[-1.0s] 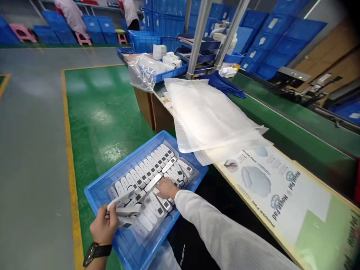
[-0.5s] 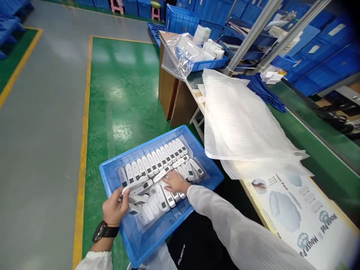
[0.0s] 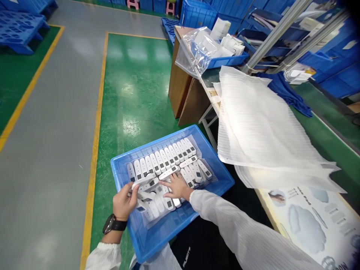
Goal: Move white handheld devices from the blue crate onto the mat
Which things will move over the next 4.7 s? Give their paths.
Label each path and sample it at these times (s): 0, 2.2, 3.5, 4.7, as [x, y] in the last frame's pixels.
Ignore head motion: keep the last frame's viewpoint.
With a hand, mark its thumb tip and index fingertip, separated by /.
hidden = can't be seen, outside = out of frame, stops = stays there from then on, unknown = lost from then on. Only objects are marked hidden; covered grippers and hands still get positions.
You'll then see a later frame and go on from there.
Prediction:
bunch of white handheld devices: [143, 191] [301, 202] [328, 242] outside
bunch of white handheld devices: [173, 195] outside outside outside
left hand: [137, 186]/[134, 185] outside outside outside
right hand: [164, 197]/[162, 181] outside outside outside

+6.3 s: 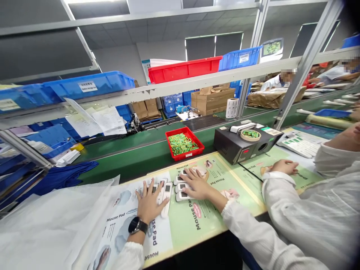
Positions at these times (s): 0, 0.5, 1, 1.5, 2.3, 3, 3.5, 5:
bunch of white handheld devices: [159, 194] [163, 198] [168, 201] [169, 206] [171, 208] [169, 204] [181, 197] hidden
bunch of white handheld devices: [186, 184] [192, 186] [194, 190] [195, 186] [215, 190] [226, 184] [226, 184] hidden
left hand: [167, 197]/[162, 182] [172, 199]/[167, 186] [183, 200]/[173, 188] [199, 208]/[195, 193] [221, 209]/[216, 189] [180, 226]/[172, 208] [190, 219]/[184, 199] outside
right hand: [183, 191]/[181, 175] [183, 190]/[186, 177] [198, 188]/[198, 182] [204, 200]/[200, 185] [216, 203]/[217, 189] [180, 209]/[173, 199] [182, 211]/[185, 196] unknown

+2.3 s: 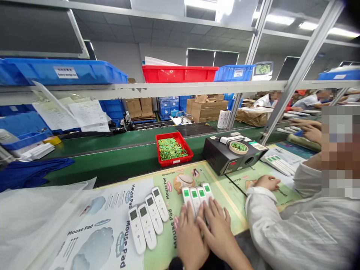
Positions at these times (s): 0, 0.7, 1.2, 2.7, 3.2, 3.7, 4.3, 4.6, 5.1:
bunch of white handheld devices: [148, 218] [147, 214] [162, 206] hidden hidden hidden hidden hidden hidden
bunch of white handheld devices: [198, 201] [210, 196] [210, 196] hidden hidden hidden hidden hidden hidden
left hand: [202, 222]/[199, 200] [155, 240]/[149, 219] [168, 232]/[165, 209] outside outside outside unknown
right hand: [198, 216]/[200, 200] [158, 221]/[152, 208] [159, 223]/[166, 205] unknown

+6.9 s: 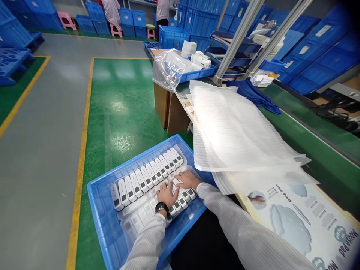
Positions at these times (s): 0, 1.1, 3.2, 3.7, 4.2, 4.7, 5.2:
bunch of white handheld devices: [186, 191] [184, 196] hidden outside outside outside outside
bunch of white handheld devices: [173, 203] [171, 206] hidden hidden hidden [241, 248] outside

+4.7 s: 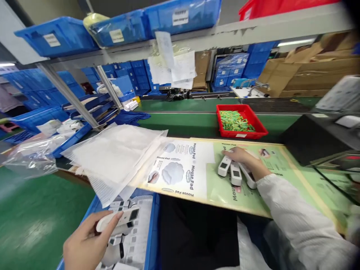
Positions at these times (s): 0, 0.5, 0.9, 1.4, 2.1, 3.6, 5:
bunch of white handheld devices: [232, 169] [228, 167] [228, 166] [231, 164] [233, 165] [230, 170] [247, 178]
bunch of white handheld devices: [117, 232] [188, 168] [194, 165] [191, 166] [189, 167] [202, 170] [213, 173]
left hand: [119, 213]/[112, 214] [201, 150]/[191, 153] [207, 148]/[197, 150] [201, 153]/[196, 150] [194, 153]/[195, 150] [217, 163]/[218, 154] [219, 176]/[227, 164]

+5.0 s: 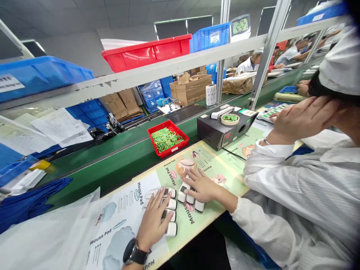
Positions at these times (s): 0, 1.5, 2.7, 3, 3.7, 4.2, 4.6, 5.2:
bunch of white handheld devices: [192, 194] [189, 179] [190, 186] [190, 185] [187, 186] [189, 182] [186, 181] [205, 175]
bunch of white handheld devices: [166, 210] [169, 190] [168, 204] stops
single white handheld device: hidden hidden hidden outside [156, 215] stops
left hand: [171, 211]/[172, 192] [181, 187]/[169, 179] unknown
right hand: [185, 192]/[181, 177] [184, 183]/[186, 170] [202, 192]/[203, 184] [201, 193]/[201, 183] [199, 196]/[198, 181] [199, 196]/[194, 181] [199, 192]/[193, 180] [211, 191]/[209, 178]

